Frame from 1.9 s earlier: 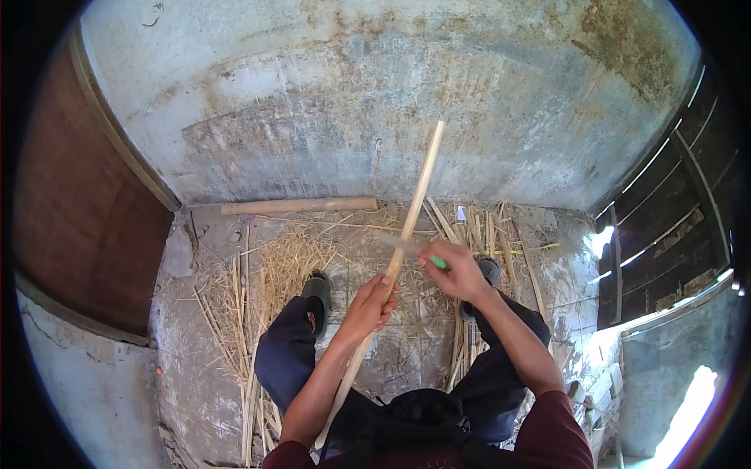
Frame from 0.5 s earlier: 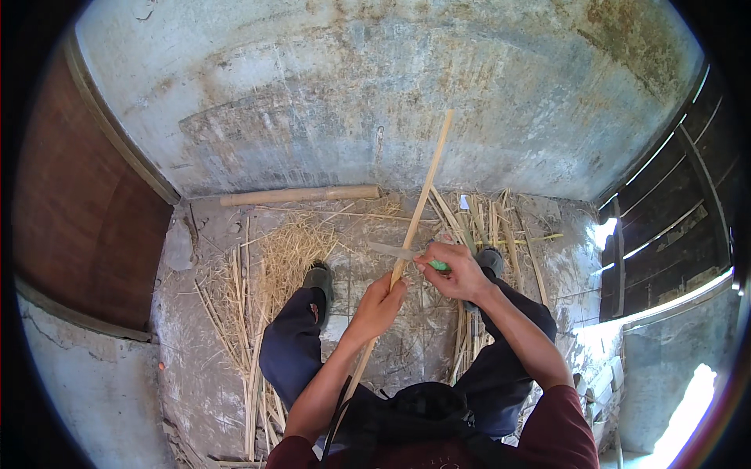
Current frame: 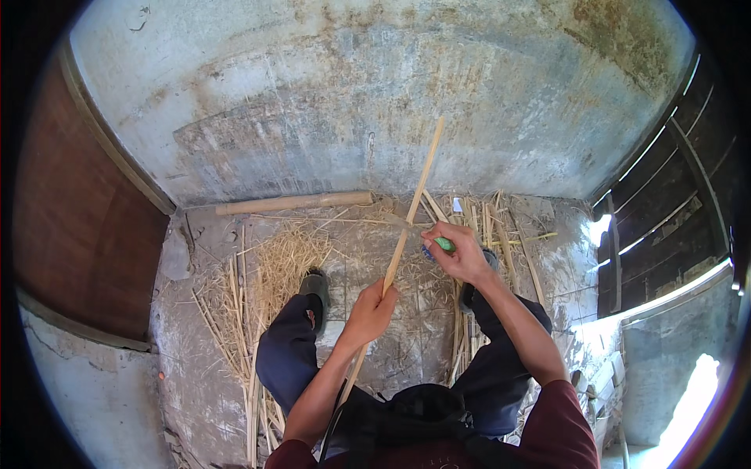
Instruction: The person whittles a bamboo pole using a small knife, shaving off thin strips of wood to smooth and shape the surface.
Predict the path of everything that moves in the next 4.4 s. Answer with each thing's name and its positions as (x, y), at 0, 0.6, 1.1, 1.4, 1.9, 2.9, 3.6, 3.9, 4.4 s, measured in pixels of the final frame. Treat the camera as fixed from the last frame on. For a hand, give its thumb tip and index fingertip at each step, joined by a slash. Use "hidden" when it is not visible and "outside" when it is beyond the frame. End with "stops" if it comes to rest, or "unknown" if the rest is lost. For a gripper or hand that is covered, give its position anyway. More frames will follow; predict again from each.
small green-handled knife: (422, 233) (418, 238) (407, 254) (406, 253) (416, 237) (412, 242) (412, 261) (404, 266) (409, 232)
left hand: (393, 287)/(389, 300) (393, 289)/(389, 295) (392, 290)/(388, 297) (393, 291)/(388, 295) (397, 294)/(393, 298) (394, 282)/(393, 295) (392, 283)/(387, 290) (393, 282)/(386, 285) (387, 284)/(377, 287)
right hand: (428, 242)/(430, 239) (426, 248)/(425, 243) (419, 258)/(421, 256) (419, 252)/(421, 251) (429, 242)/(427, 239) (419, 257)/(423, 239) (415, 268)/(415, 263) (408, 271)/(408, 269) (419, 240)/(420, 241)

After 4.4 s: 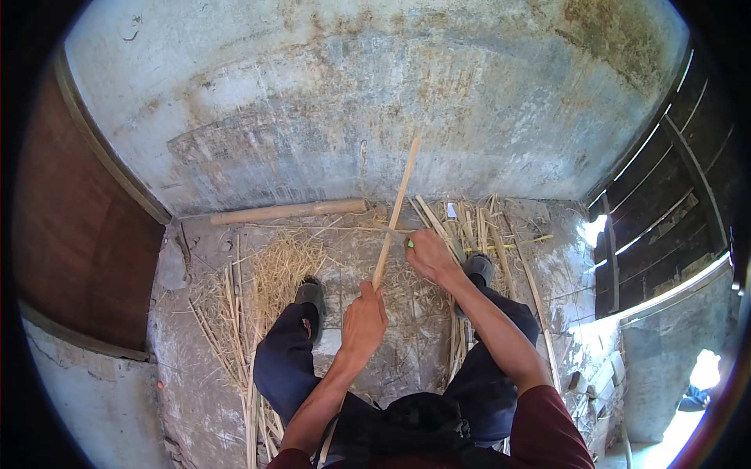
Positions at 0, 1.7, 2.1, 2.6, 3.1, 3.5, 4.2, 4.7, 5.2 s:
long bamboo strip: (379, 273) (400, 301) (371, 283) (400, 296) (407, 326) (405, 337) (420, 333) (446, 333) (442, 334)
small green-handled knife: (401, 239) (471, 204) (470, 207) (462, 241) (494, 291) (548, 267) (489, 325) (495, 327) (532, 326)
left hand: (379, 292)/(370, 296) (397, 321)/(387, 320) (375, 292)/(371, 296) (397, 306)/(406, 319) (401, 350)/(404, 359) (407, 356)/(401, 355) (416, 358)/(413, 351) (428, 364)/(430, 355) (428, 360)/(434, 352)
right hand: (411, 247)/(413, 249) (471, 212)/(473, 212) (468, 209)/(487, 198) (477, 263)/(480, 251) (517, 318)/(511, 308) (541, 301)/(532, 294) (489, 338)/(484, 334) (493, 337)/(491, 330) (519, 346)/(516, 339)

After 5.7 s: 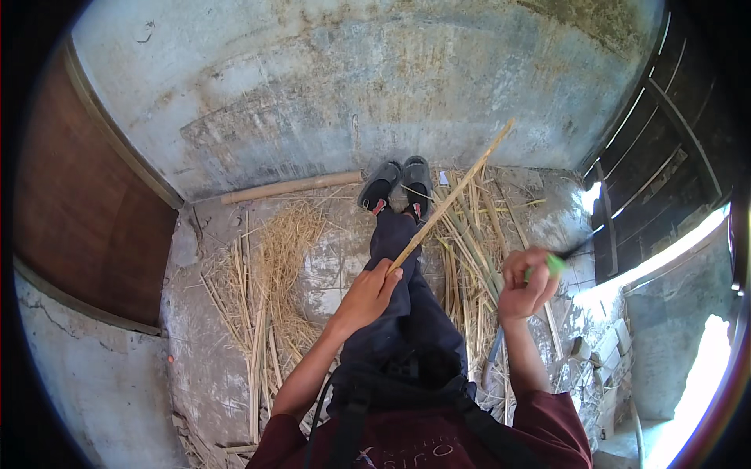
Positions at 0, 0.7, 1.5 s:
small green-handled knife: (563, 257) (424, 249) (427, 255)
left hand: (395, 272)/(391, 274) (392, 268)/(396, 287) (402, 283)/(395, 294)
right hand: (504, 264)/(494, 259) (437, 263)/(440, 261) (430, 270)/(442, 262)

